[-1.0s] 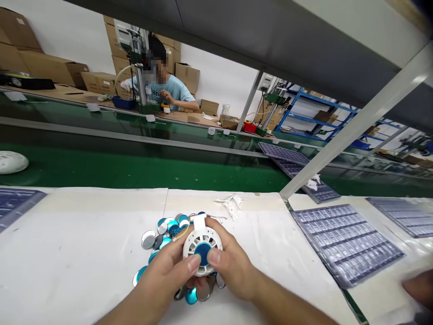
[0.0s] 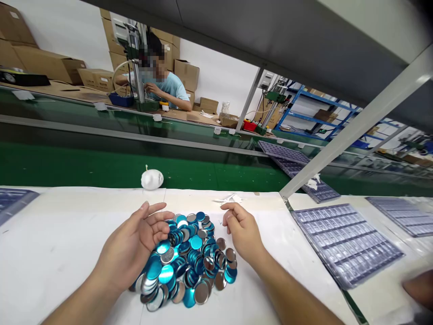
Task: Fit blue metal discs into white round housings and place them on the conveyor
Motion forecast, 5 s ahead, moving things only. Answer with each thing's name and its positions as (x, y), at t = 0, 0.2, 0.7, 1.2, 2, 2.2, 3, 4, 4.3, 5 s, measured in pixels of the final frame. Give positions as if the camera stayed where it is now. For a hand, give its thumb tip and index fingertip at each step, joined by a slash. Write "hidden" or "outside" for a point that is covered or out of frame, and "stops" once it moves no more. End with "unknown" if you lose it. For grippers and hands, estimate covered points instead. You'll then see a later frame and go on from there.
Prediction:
blue metal disc: (154, 200) (143, 186) (118, 155) (118, 155) hidden hidden hidden hidden hidden hidden
crumpled white tissue: (231, 200) (231, 200) (231, 200) (231, 200) (252, 192) (239, 241) (232, 201) (240, 202) (233, 204) (170, 193)
left hand: (153, 205)/(166, 205) (154, 206)/(165, 208) (158, 210)/(167, 213) (158, 208)/(163, 212) (186, 235)/(184, 218) (186, 235)/(183, 218) (190, 244)/(186, 218) (179, 231)/(176, 210) (181, 236)/(183, 215) (182, 224)/(187, 218)
right hand: (227, 214)/(221, 211) (232, 210)/(226, 209) (225, 224)/(221, 226) (268, 185)/(267, 183) (257, 195)/(255, 197) (249, 216)/(255, 213) (242, 198)/(245, 201) (250, 206)/(251, 209) (235, 207)/(234, 206) (186, 198)/(189, 199)

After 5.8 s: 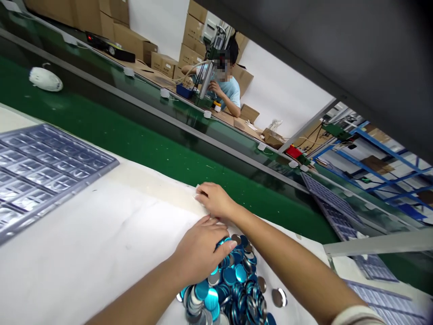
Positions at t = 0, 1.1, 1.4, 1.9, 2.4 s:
crumpled white tissue: (198, 190) (183, 180) (168, 180) (174, 180) (174, 179)
right hand: (195, 194)/(197, 196) (183, 179)/(188, 182) (176, 185)/(179, 187) (183, 185)/(185, 186) (183, 184)/(187, 186)

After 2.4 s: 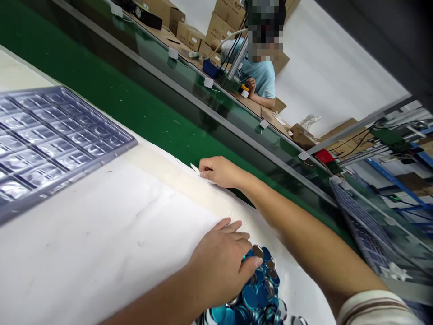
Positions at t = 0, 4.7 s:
crumpled white tissue: (196, 170) (115, 176)
right hand: (205, 177)/(209, 180) (120, 192)/(117, 189)

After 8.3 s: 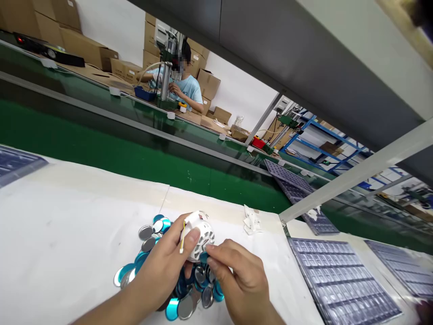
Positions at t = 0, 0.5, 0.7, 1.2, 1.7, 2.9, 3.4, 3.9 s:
white round housing: (199, 238) (200, 243) (199, 243) (205, 255) (207, 254) (206, 271) (184, 202) (174, 168)
blue metal disc: (204, 257) (206, 255) (206, 254) (206, 264) (207, 262) (203, 289) (183, 209) (174, 169)
white round housing: hidden hidden hidden (344, 256) (344, 256) (344, 256) (344, 256) (361, 255)
left hand: (202, 225)/(202, 225) (202, 228)/(203, 229) (202, 229)/(203, 231) (205, 251)/(201, 229) (207, 261)/(202, 235) (208, 259)/(206, 240) unknown
right hand: (214, 259)/(203, 248) (214, 257)/(203, 247) (213, 255)/(204, 247) (210, 265)/(206, 228) (213, 263)/(194, 233) (208, 284)/(208, 233) (351, 241)/(360, 238) (337, 241)/(356, 242)

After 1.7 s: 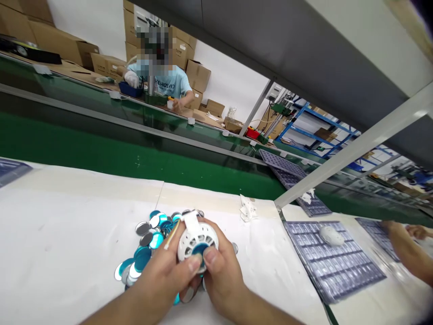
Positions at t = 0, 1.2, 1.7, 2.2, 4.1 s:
white round housing: (198, 246) (202, 259) (106, 170) (34, 102) (34, 102)
blue metal disc: (200, 253) (196, 279) (174, 205) (163, 167) hidden
white round housing: (332, 236) (332, 236) (332, 236) (348, 232) (203, 250)
right hand: (206, 254)/(189, 227) (202, 273)/(201, 226) (340, 220)/(348, 217) (328, 222)/(346, 221) (212, 261)/(215, 240)

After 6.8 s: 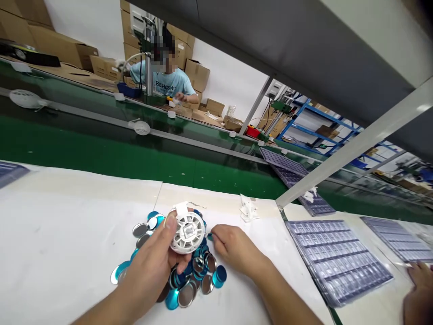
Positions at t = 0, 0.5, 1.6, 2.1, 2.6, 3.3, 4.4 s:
white round housing: (187, 231) (193, 239) (198, 258) (187, 210) (181, 182) stops
blue metal disc: (210, 237) (200, 255) (201, 267) hidden hidden (159, 141) hidden
white round housing: hidden hidden hidden (341, 233) (345, 231) (195, 239) hidden
blue metal disc: hidden hidden hidden (221, 270) (221, 270) (222, 270) (206, 252)
left hand: (178, 215)/(191, 217) (191, 230)/(191, 222) (202, 255)/(202, 239) unknown
right hand: (216, 236)/(215, 246) (207, 263)/(203, 256) (207, 272)/(191, 226) (313, 214)/(306, 207) (340, 222)/(350, 223) (224, 279)/(224, 270) (208, 250)/(206, 248)

